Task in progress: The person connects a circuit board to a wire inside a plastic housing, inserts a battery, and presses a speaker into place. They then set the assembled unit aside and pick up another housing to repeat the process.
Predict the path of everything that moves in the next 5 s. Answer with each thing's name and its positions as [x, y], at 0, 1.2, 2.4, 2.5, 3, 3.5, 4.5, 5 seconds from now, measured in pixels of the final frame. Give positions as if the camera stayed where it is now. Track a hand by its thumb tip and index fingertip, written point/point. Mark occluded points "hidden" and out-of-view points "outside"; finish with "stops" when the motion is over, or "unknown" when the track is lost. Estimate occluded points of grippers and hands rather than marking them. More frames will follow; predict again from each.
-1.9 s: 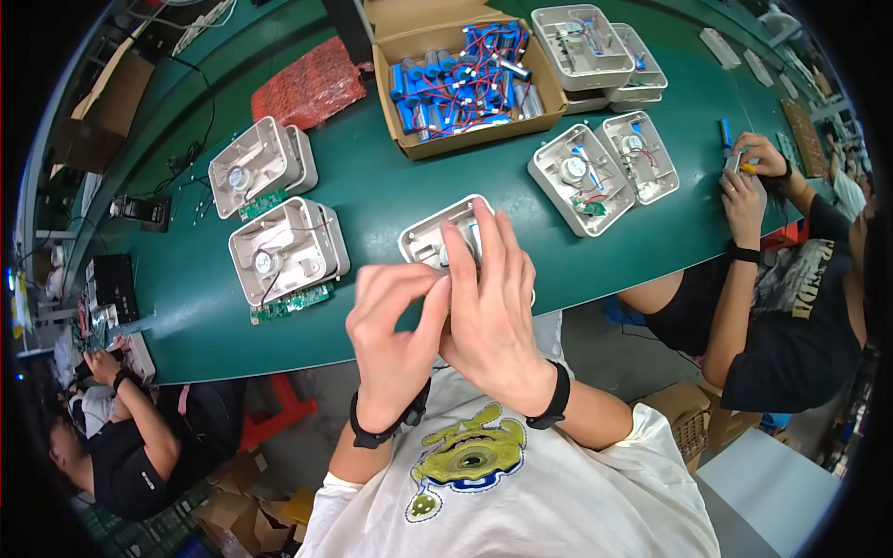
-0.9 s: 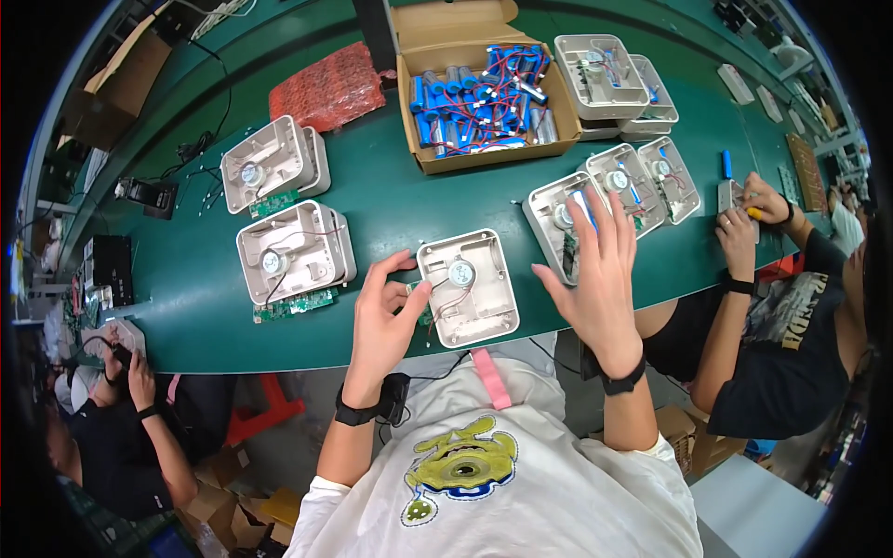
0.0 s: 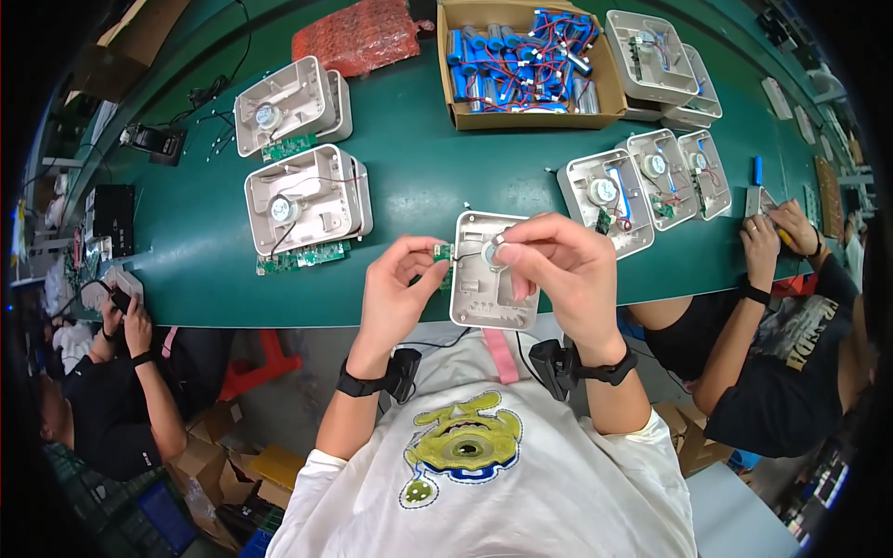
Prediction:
blue battery with wires: hidden hidden hidden hidden hidden [548, 164] [518, 241] [531, 229]
left hand: [445, 266]/[441, 245] [452, 269]/[447, 249] [453, 271]/[456, 245] [449, 268]/[451, 243] [455, 270]/[455, 244] [458, 268]/[457, 247] stops
right hand: [504, 253]/[499, 243] [474, 264]/[478, 259] [477, 257]/[479, 253] [469, 264]/[470, 253] [563, 114]/[567, 97] [647, 120]/[627, 109] [545, 231]/[534, 213] [476, 267]/[473, 263]

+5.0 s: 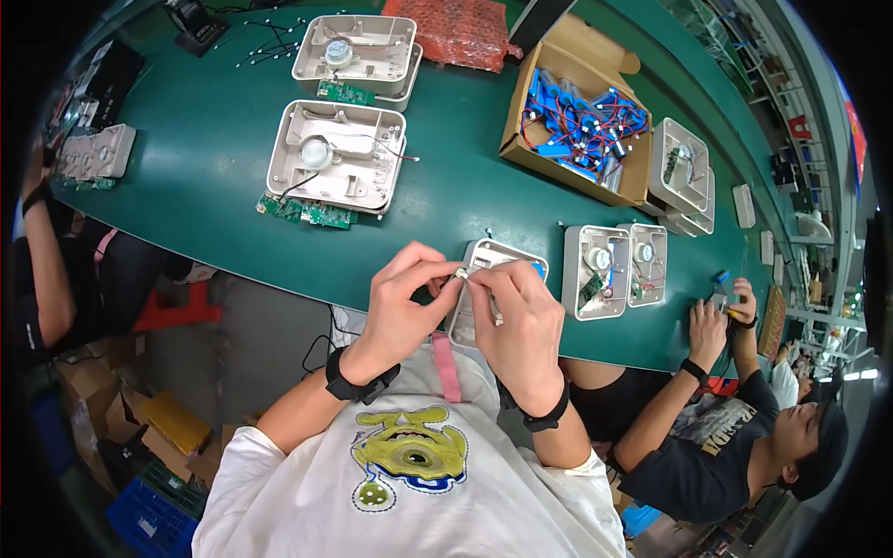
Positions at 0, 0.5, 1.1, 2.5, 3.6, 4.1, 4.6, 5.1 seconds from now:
white plastic housing with speaker: [497, 289] [497, 289] [497, 289] [497, 289] [497, 289] [503, 280] [619, 293] [664, 267]
green circuit board: [458, 276] [477, 282] hidden [472, 287] [473, 329] [483, 325] [592, 328] hidden
blue battery with wires: [537, 269] [521, 266] [520, 274] [535, 267] [510, 264] [512, 262] [637, 265] [676, 246]
left hand: [453, 283]/[461, 264] [465, 284]/[478, 271] [473, 299]/[475, 286] [468, 291]/[482, 271] [456, 317]/[473, 299] [459, 334]/[470, 314] [449, 311]/[466, 287] [580, 314]/[572, 255]
right hand: [478, 285]/[480, 281] [495, 297]/[494, 292] [492, 309]/[493, 310] [498, 297]/[500, 280] [457, 355]/[559, 300] [458, 332]/[544, 282] [578, 331]/[660, 296] [644, 294]/[694, 278]

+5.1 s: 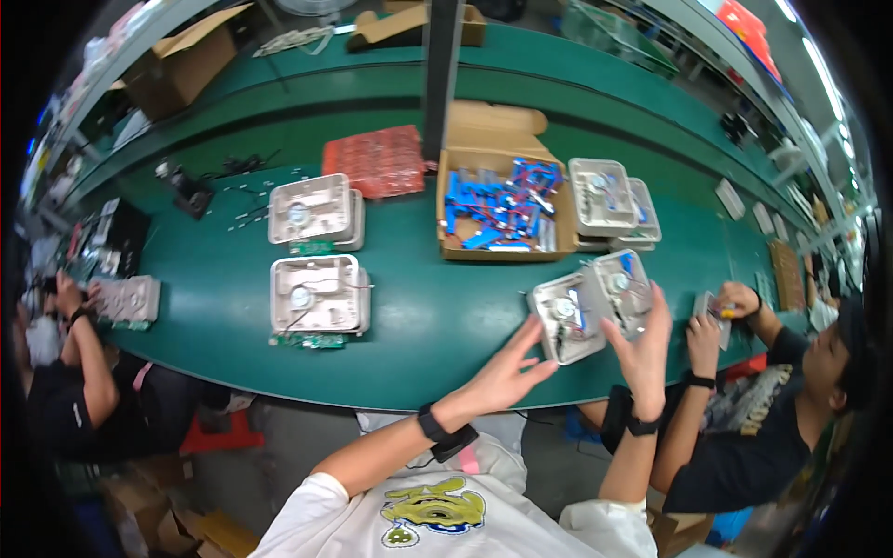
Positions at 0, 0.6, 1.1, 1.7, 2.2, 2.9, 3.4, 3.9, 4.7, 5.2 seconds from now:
white plastic housing with speaker: [624, 290] [658, 285] stops
white plastic housing with speaker: [315, 294] [315, 294] [326, 282] [447, 318] [460, 326] stops
white plastic housing with speaker: hidden hidden hidden [447, 349] [439, 348] [425, 345] stops
green circuit board: [296, 340] [296, 340] [311, 324] [399, 315] [408, 305] [420, 291] [426, 295] [426, 300] [417, 305] [416, 299]
green circuit board: [328, 342] [328, 342] [332, 331] [408, 340] stops
blue battery with wires: [629, 265] [668, 263] stops
left hand: [553, 362]/[537, 315] [561, 310]/[560, 298] [300, 294]/[304, 279] [421, 286]/[430, 271] [407, 302]/[413, 285] [423, 299]/[424, 283] [426, 303]/[428, 286] [423, 305]/[425, 289] [419, 311]/[422, 294] [418, 309]/[421, 286]
right hand: [614, 322]/[654, 285] [549, 351]/[573, 306] [417, 342]/[423, 270] [484, 346]/[476, 343] [483, 298]/[475, 289] [458, 304]/[463, 302] [443, 298]/[450, 294] [443, 300]/[447, 296] [509, 277]/[513, 264] [515, 204]/[516, 197]

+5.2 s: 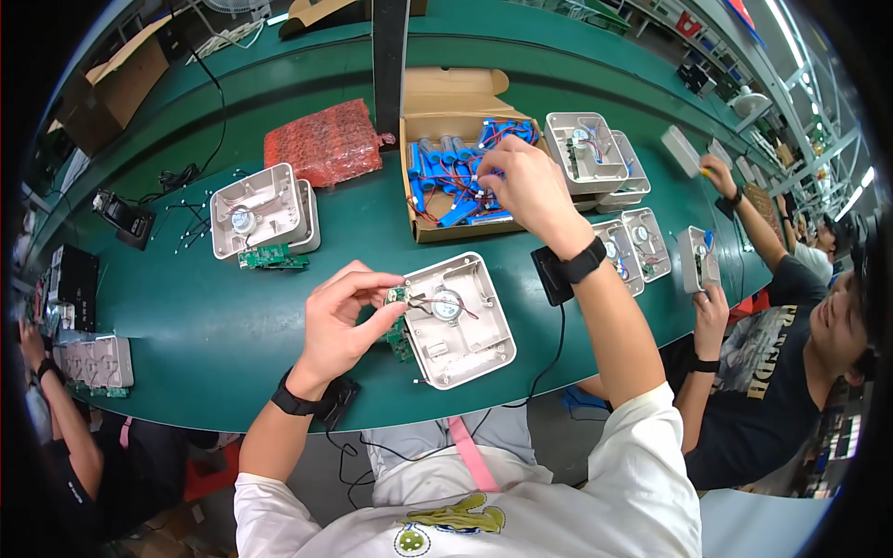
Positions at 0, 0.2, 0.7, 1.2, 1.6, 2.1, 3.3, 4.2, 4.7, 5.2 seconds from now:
white plastic housing with speaker: [458, 319] [458, 319] [458, 319] [458, 319] [458, 319] [458, 319] [458, 319] [434, 307] [574, 289] [658, 238]
green circuit board: [396, 297] [397, 298] [396, 293] [395, 295] [395, 288] [395, 288] [390, 299] [430, 364] [588, 338] hidden
blue battery with wires: hidden [503, 167] [516, 244] [455, 278] hidden hidden [456, 285] [456, 289] [618, 274] [682, 233]
left hand: [401, 309]/[401, 282] [399, 311]/[400, 285] [398, 305]/[400, 282] [398, 301]/[399, 282] [396, 296]/[397, 280] [395, 292]/[394, 278] [392, 301]/[392, 286] [426, 367]/[419, 362] [392, 340]/[378, 304] [413, 323]/[389, 272]
right hand: [493, 172]/[493, 164] [517, 142]/[516, 137] [569, 175]/[549, 160] [495, 233]/[472, 217] [447, 270]/[436, 263] [418, 291]/[427, 289] [471, 269]/[473, 252] [425, 368]/[477, 304] [558, 343]/[621, 267] [647, 268]/[683, 233]

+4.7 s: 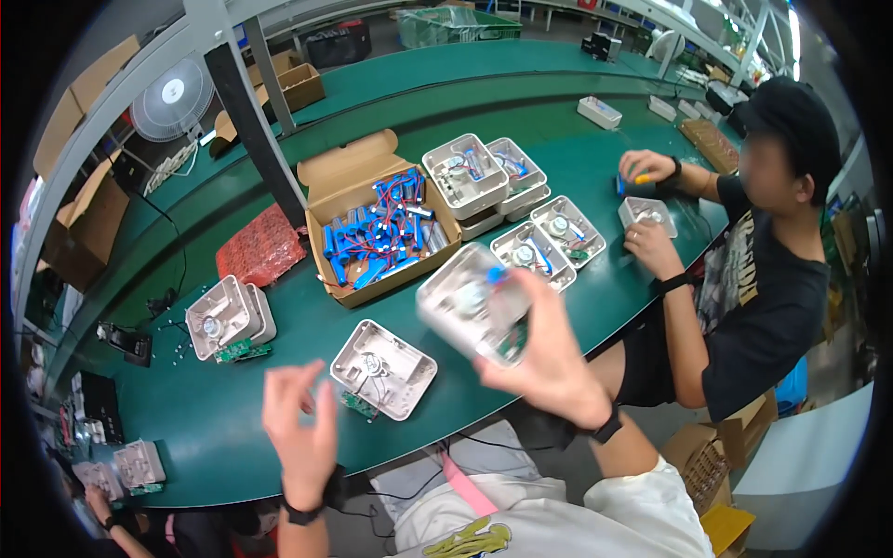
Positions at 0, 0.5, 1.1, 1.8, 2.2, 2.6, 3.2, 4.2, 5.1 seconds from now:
white plastic housing with speaker: [477, 304] [586, 219] [557, 229] stops
green circuit board: [359, 405] [359, 405] [358, 379] [359, 374] stops
blue battery with wires: [498, 276] [597, 204] [553, 212] hidden hidden hidden hidden hidden hidden
left hand: [336, 391]/[317, 365] [366, 375]/[341, 338] [371, 380]/[362, 355] [378, 381]/[370, 367] [380, 378]/[371, 367] [380, 378]/[371, 368] [378, 375]/[369, 369] [375, 377]/[371, 366] [381, 380]/[375, 370]
right hand: [486, 357]/[518, 267] [584, 252]/[609, 202] [394, 384]/[376, 376] [390, 348]/[387, 342] [389, 366]/[390, 359] [391, 366]/[391, 362] [389, 363]/[393, 358] [383, 354]/[385, 343] [344, 274]/[332, 273]

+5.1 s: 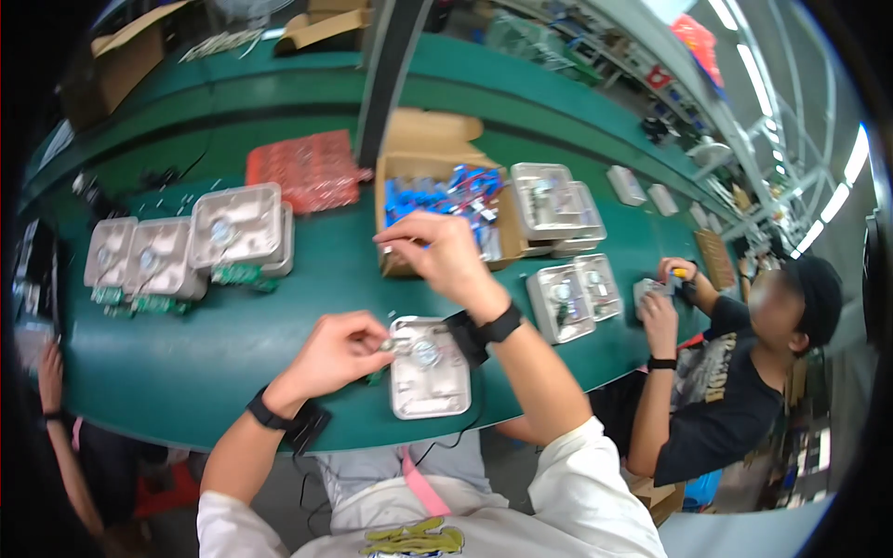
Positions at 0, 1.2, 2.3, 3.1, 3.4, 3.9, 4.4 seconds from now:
white plastic housing with speaker: [430, 367] [430, 367] [430, 367] [430, 367] [430, 367] [414, 365] [407, 365]
green circuit board: [385, 347] [385, 344] [395, 344] [394, 349] [392, 345] [414, 388] [406, 403]
left hand: [391, 361]/[386, 349] [387, 356]/[386, 341] [390, 349]/[386, 341] [390, 352]/[387, 348] [390, 352]/[387, 344] [397, 376]/[390, 373] [387, 391]/[382, 387]
right hand: [398, 239]/[386, 233] [452, 312]/[444, 308] [405, 349]/[407, 349] [403, 350]/[404, 355] [415, 342]/[418, 339] [432, 426]/[449, 388] [423, 424]/[448, 383]

